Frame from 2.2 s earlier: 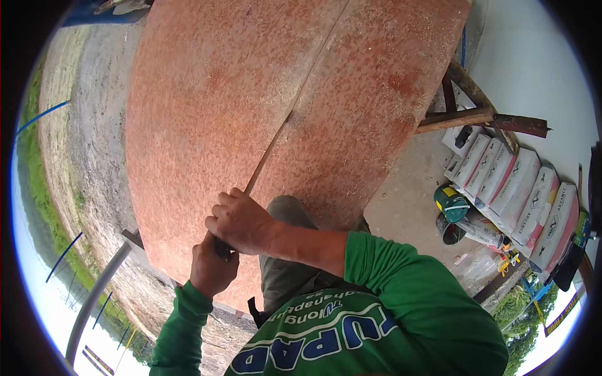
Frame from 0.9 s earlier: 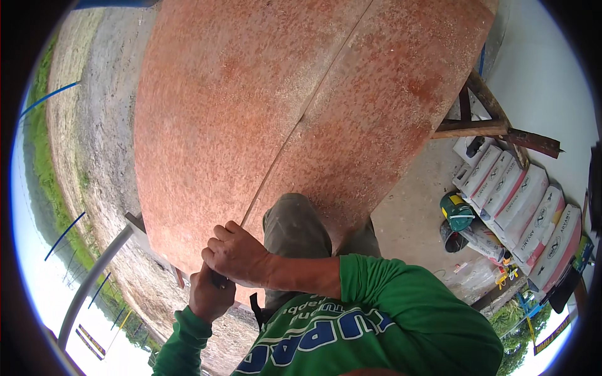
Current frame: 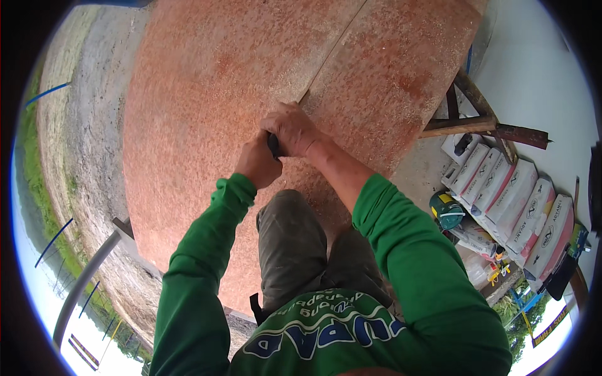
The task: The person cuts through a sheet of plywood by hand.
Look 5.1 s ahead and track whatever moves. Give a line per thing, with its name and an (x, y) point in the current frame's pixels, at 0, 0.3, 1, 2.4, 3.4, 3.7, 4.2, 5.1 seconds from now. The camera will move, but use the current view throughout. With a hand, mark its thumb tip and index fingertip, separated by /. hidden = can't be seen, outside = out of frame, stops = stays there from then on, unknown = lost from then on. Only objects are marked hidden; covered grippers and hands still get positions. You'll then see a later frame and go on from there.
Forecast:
hand saw with black handle: (280, 130) (246, 206) (273, 132) (254, 187) (270, 133) (238, 201) (240, 210) (274, 134)
left hand: (271, 159)/(267, 140) (233, 254)/(225, 234) (264, 158)/(260, 142) (241, 229)/(235, 209) (267, 153)/(263, 137) (229, 240)/(220, 218) (227, 258)/(220, 235) (268, 160)/(263, 141)
right hand: (266, 147)/(266, 137) (222, 235)/(223, 233) (257, 145)/(260, 136) (232, 212)/(233, 206) (261, 146)/(262, 134) (212, 222)/(212, 219) (214, 237)/(214, 231) (261, 152)/(260, 138)

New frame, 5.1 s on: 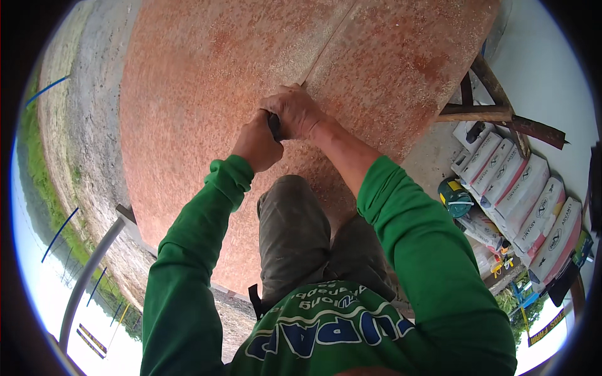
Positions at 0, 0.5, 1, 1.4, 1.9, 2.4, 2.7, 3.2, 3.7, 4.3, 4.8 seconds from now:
hand saw with black handle: (277, 118) (273, 122) (267, 147) (293, 111) (286, 108) (274, 105) (270, 109) (280, 113) (287, 115) (267, 170) (256, 202)
left hand: (271, 145)/(266, 125) (266, 149)/(260, 133) (256, 182)/(252, 164) (287, 142)/(279, 125) (286, 132)/(274, 123) (268, 123)/(260, 115) (270, 131)/(259, 125) (279, 133)/(269, 123) (288, 135)/(278, 121) (254, 211)/(248, 186) (239, 250)/(233, 225)
right hand: (264, 137)/(262, 122) (262, 138)/(255, 123) (249, 164)/(240, 151) (343, 133)/(350, 100) (346, 130)/(356, 100) (379, 100)/(400, 76) (356, 104)/(375, 76) (364, 104)/(386, 79) (327, 43)/(348, 11) (330, 48)/(353, 15) (337, 46)/(359, 16)

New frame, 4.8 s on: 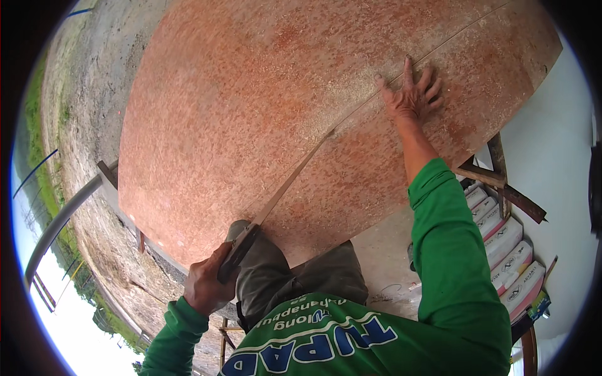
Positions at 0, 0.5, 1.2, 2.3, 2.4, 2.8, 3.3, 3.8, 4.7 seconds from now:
hand saw with black handle: (266, 211) (267, 212) (282, 197) (260, 221) (280, 193) (265, 214) (282, 195) (296, 176) (288, 178)
left hand: (241, 256)/(239, 230) (238, 260)/(236, 234) (255, 239)/(254, 215) (234, 270)/(231, 244) (255, 229)/(256, 206) (238, 263)/(237, 235) (256, 239)/(257, 213) (266, 214)/(270, 192) (260, 221)/(257, 198)

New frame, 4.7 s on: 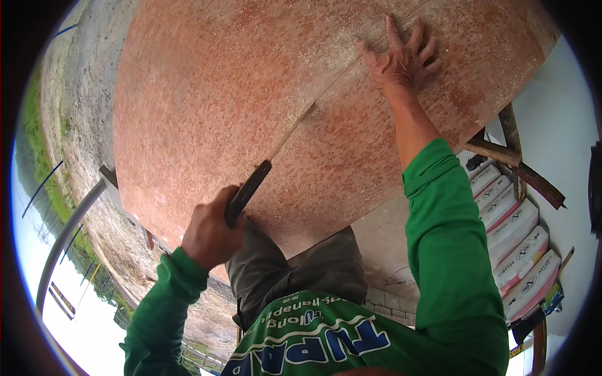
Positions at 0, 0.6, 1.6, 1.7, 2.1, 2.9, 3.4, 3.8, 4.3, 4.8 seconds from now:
hand saw with black handle: (266, 165) (268, 150) (236, 219) (267, 160) (237, 218) (283, 131) (264, 164) (240, 219) (249, 209) (270, 178)
left hand: (238, 214)/(235, 189) (241, 196)/(239, 173) (210, 269)/(207, 246) (241, 196)/(243, 175) (214, 267)/(210, 244) (258, 176)/(262, 156) (237, 205)/(241, 184) (216, 274)/(213, 244) (226, 256)/(224, 229) (247, 226)/(247, 196)
right hand: (355, 40)/(384, 11) (361, 34)/(388, 6) (364, 44)/(392, 16) (349, 40)/(380, 8) (366, 46)/(395, 19) unknown

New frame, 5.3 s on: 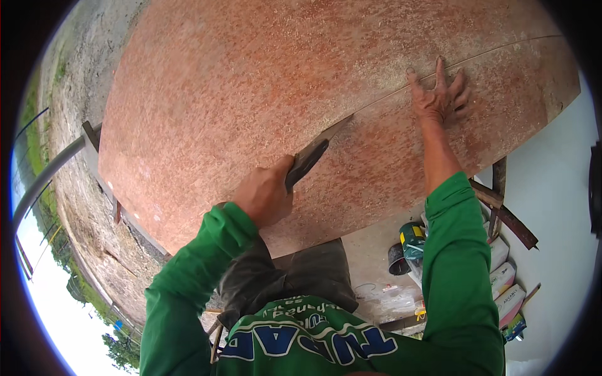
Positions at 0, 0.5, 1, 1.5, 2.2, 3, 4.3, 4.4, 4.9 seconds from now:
hand saw with black handle: (312, 152) (323, 132) (316, 135) (291, 163) (322, 138) (253, 211) (292, 173) (318, 143) (304, 141)
left hand: (275, 192)/(282, 169) (291, 170)/(297, 150) (287, 165)/(288, 152) (258, 205)/(264, 185) (285, 177)/(293, 159) (209, 260)/(211, 230) (263, 214)/(269, 179) (301, 166)/(304, 139) (276, 177)/(284, 151)

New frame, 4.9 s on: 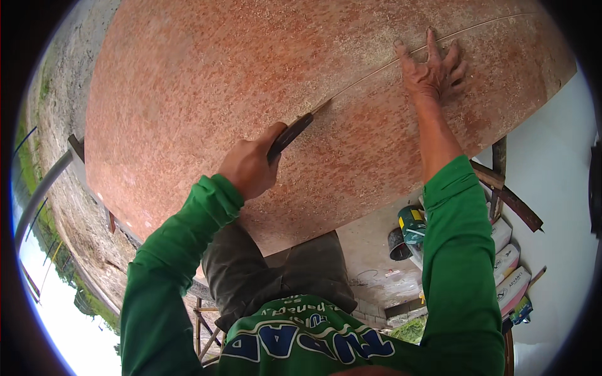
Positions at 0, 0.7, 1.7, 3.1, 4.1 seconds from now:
hand saw with black handle: (295, 129) (300, 146) (299, 136) (301, 127) (289, 136)
large reddish plywood sheet: (301, 80) (301, 80) (301, 80) (301, 80) (251, 126)
left hand: (268, 168)/(275, 141) (269, 181)/(277, 152) (269, 175)/(280, 145) (280, 146)/(287, 123) (276, 263)/(271, 248)

